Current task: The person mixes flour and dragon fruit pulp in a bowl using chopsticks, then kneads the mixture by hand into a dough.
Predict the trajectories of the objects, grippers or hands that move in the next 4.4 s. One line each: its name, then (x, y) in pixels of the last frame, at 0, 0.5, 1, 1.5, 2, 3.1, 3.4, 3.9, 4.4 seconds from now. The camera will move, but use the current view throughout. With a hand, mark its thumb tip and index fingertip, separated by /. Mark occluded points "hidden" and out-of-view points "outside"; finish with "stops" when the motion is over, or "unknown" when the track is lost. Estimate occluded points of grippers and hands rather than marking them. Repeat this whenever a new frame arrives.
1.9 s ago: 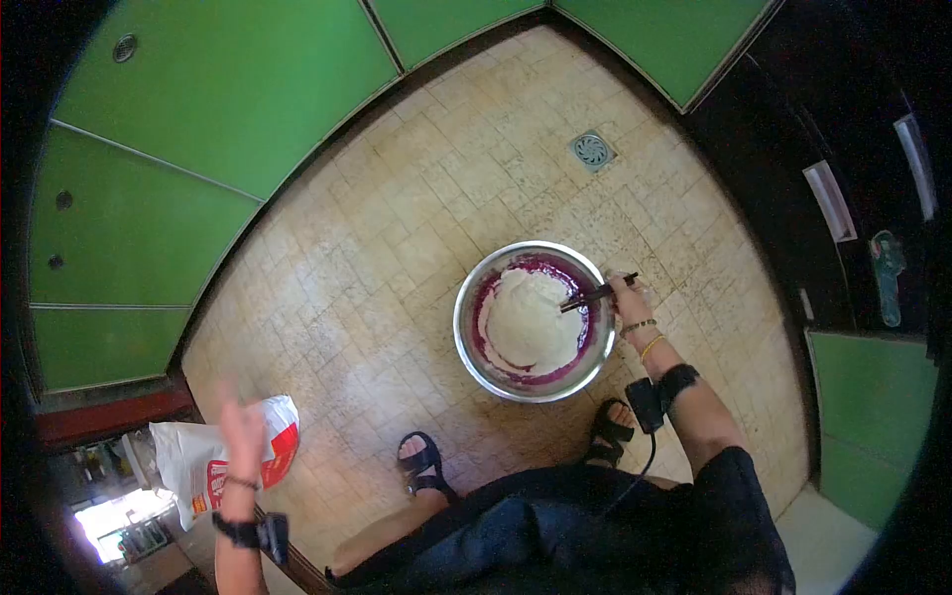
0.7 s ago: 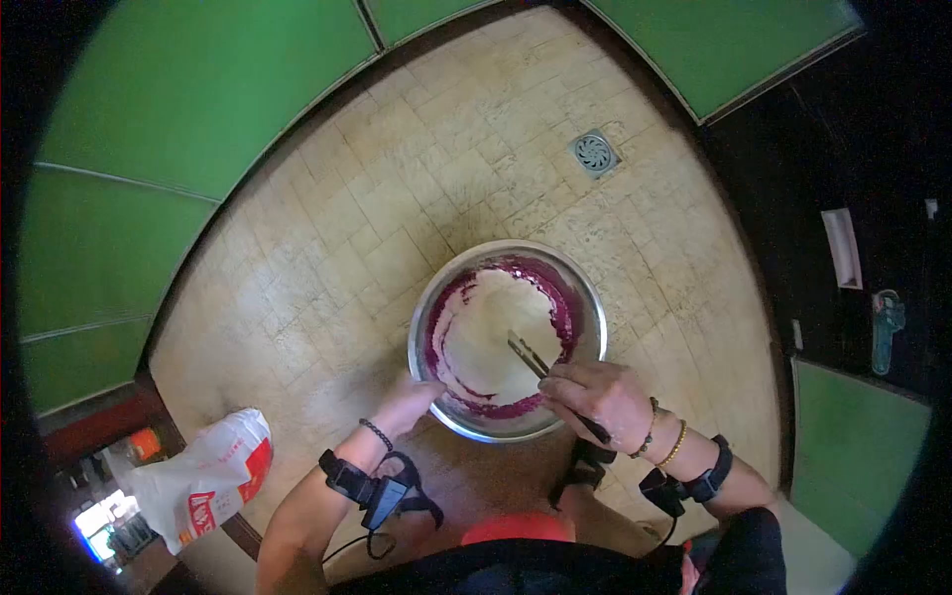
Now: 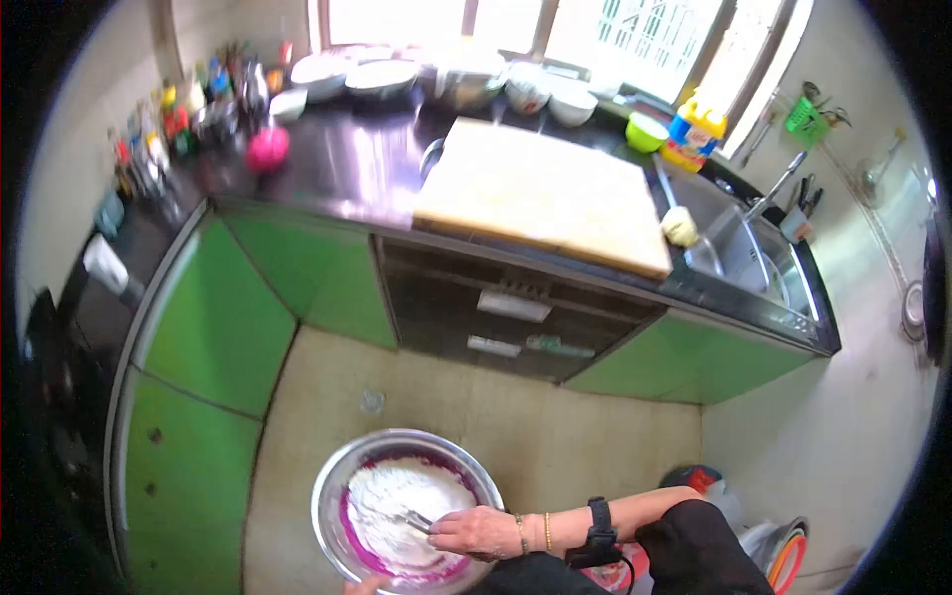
steel mixing bowl: (408, 513) (481, 377) (597, 237) (713, 256) (739, 273) stops
pair of dark chopsticks: (440, 533) (628, 376) (694, 226) (762, 263) (784, 291) (790, 265) (774, 252) (786, 291) (776, 243)
left hand: (382, 576)/(381, 566) (448, 486)/(425, 452) (563, 272)/(551, 258) (704, 277)/(690, 270) (725, 281)/(717, 283) (719, 270)/(707, 258) stops
right hand: (456, 546)/(438, 537) (638, 400)/(632, 388) (704, 248)/(703, 232) (767, 273)/(764, 268) (787, 300)/(784, 288) (796, 273)/(794, 268) (778, 259)/(776, 255) (791, 298)/(788, 292) (783, 254)/(781, 250)

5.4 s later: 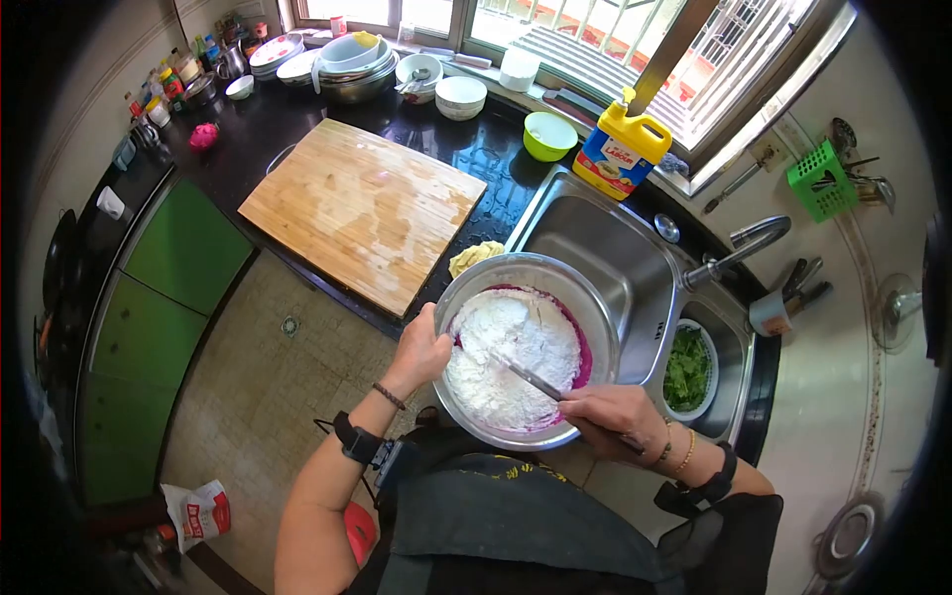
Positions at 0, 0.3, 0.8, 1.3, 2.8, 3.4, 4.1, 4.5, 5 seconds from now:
pair of dark chopsticks: (574, 406) (531, 337) (607, 405) (541, 415) (529, 400) (600, 416) (584, 405) (585, 326) (594, 406)
right hand: (575, 417)/(567, 403) (540, 351)/(533, 345) (603, 409)/(604, 407) (538, 426)/(530, 415) (532, 413)/(523, 403) (601, 424)/(598, 416) (588, 416)/(583, 406) (583, 327)/(580, 323) (593, 408)/(591, 402)

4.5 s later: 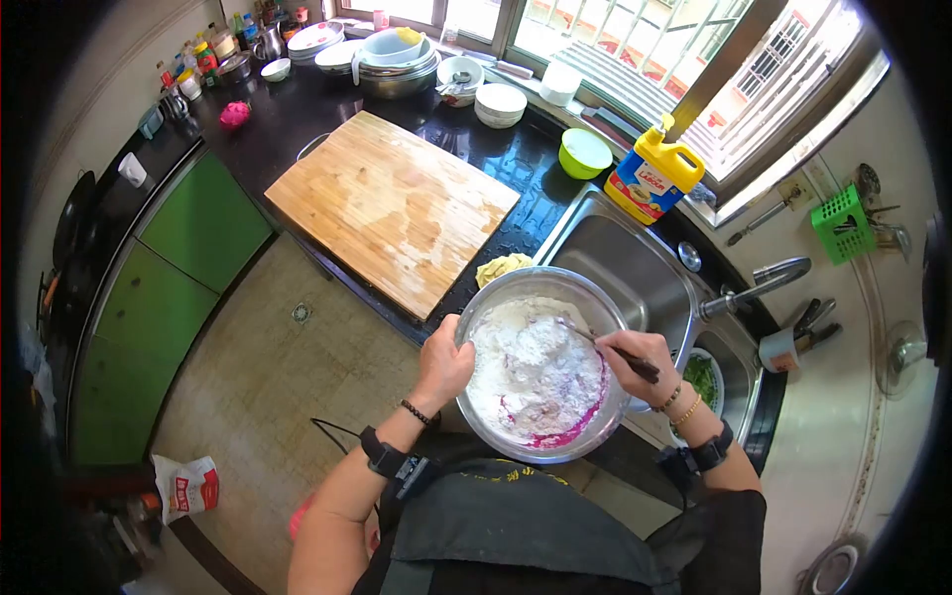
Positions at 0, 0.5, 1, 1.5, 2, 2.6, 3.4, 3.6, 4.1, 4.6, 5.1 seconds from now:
pair of dark chopsticks: (610, 350) (609, 428) (547, 381) (625, 399) (597, 435) (558, 361) (536, 397) (561, 359) (642, 416) (547, 397) (604, 385)
right hand: (608, 350)/(606, 345) (609, 430)/(607, 424) (560, 395)/(545, 383) (629, 404)/(625, 399) (591, 439)/(587, 430) (559, 365)/(555, 359) (548, 417)/(528, 403) (569, 373)/(555, 366) (639, 416)/(634, 413) (546, 408)/(534, 398) (600, 393)/(596, 384)

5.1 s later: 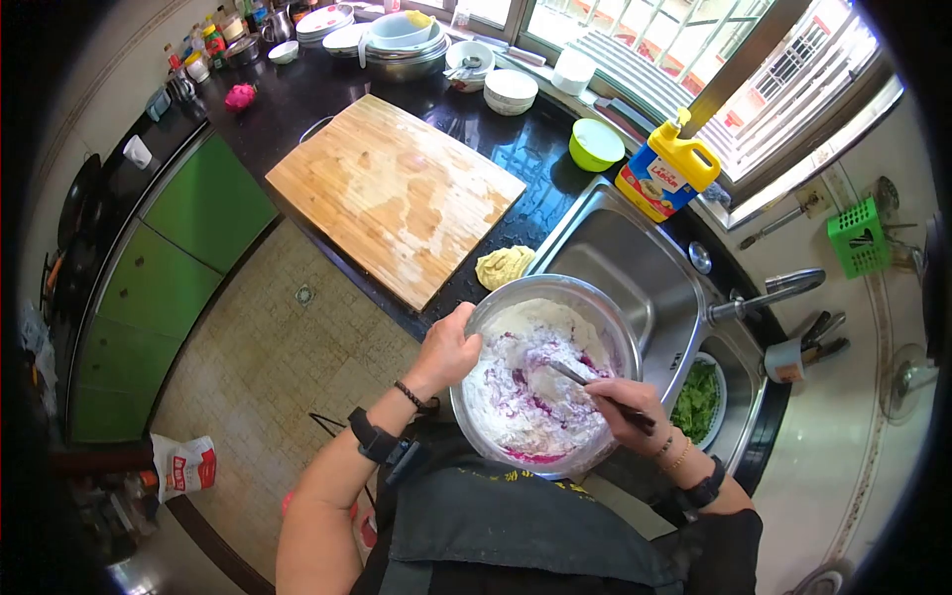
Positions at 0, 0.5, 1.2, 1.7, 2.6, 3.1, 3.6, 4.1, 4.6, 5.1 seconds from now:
pair of dark chopsticks: (601, 393) (577, 354) (560, 462) (596, 380) (614, 437) (567, 379) (645, 385) (613, 453) (565, 459) (634, 427)
right hand: (597, 400)/(593, 391) (572, 358)/(566, 352) (568, 481)/(550, 465) (595, 390)/(590, 380) (612, 434)/(605, 432) (558, 377)/(559, 368) (640, 383)/(640, 379) (611, 449)/(605, 446) (556, 462)/(552, 451) (634, 427)/(630, 420)

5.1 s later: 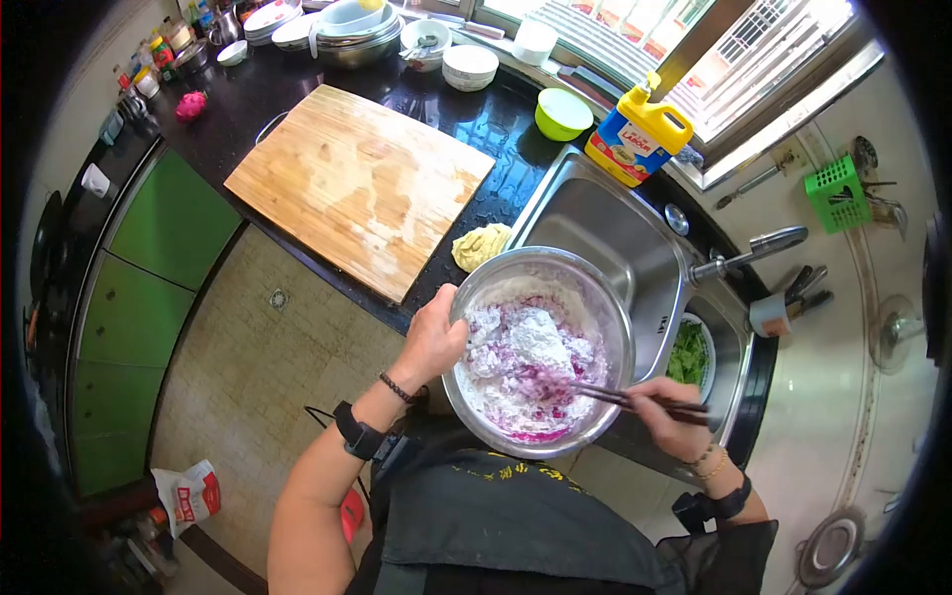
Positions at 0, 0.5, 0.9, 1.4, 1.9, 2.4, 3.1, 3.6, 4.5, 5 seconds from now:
pair of dark chopsticks: (637, 400) (590, 310) (599, 384) (584, 297) (656, 387) (566, 391) (659, 395) (610, 411) (603, 347) (623, 419)
left hand: (461, 317)/(462, 299) (469, 316)/(464, 299) (468, 312)/(462, 297) (474, 308)/(470, 295) (477, 308)/(477, 292) (479, 304)/(476, 292) (476, 305)/(475, 293) (479, 307)/(476, 292) (481, 304)/(478, 292) (487, 304)/(485, 288)
right hand: (637, 399)/(632, 393) (592, 304)/(585, 303) (601, 395)/(594, 388) (577, 311)/(571, 304) (654, 383)/(650, 385) (553, 387)/(552, 380) (657, 385)/(653, 384) (602, 409)/(601, 404) (592, 352)/(588, 349) (628, 434)/(618, 424)

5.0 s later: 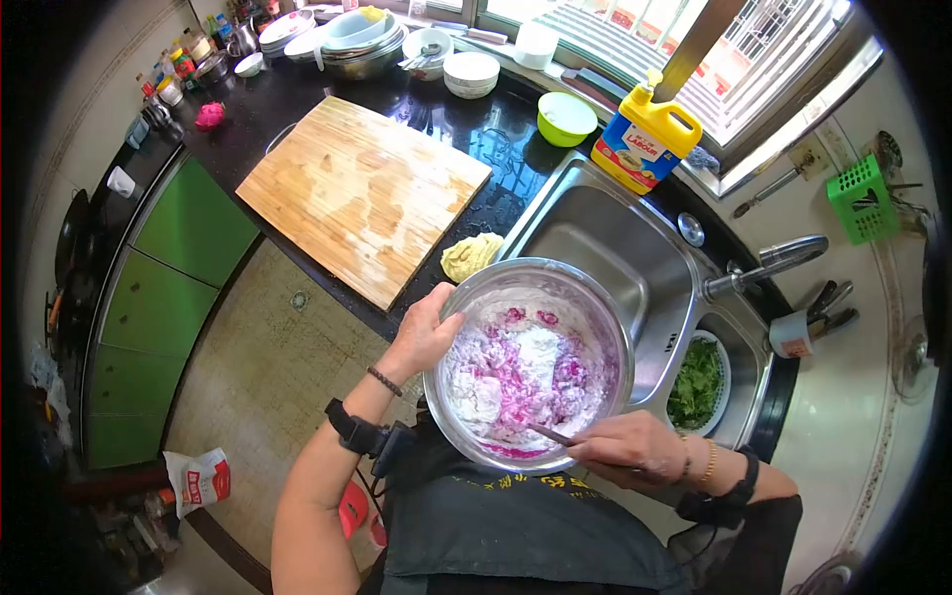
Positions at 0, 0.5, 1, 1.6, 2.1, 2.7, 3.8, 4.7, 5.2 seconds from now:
pair of dark chopsticks: (586, 449) (567, 379) (571, 395) (583, 385) (647, 364) (607, 424) (570, 433) (604, 469) (546, 469)
right hand: (591, 466)/(578, 454) (564, 385)/(556, 377) (559, 397)/(558, 389) (575, 389)/(566, 378) (640, 364)/(637, 359) (611, 413)/(600, 414) (556, 420)/(557, 412) (594, 466)/(595, 459) (534, 457)/(534, 452)

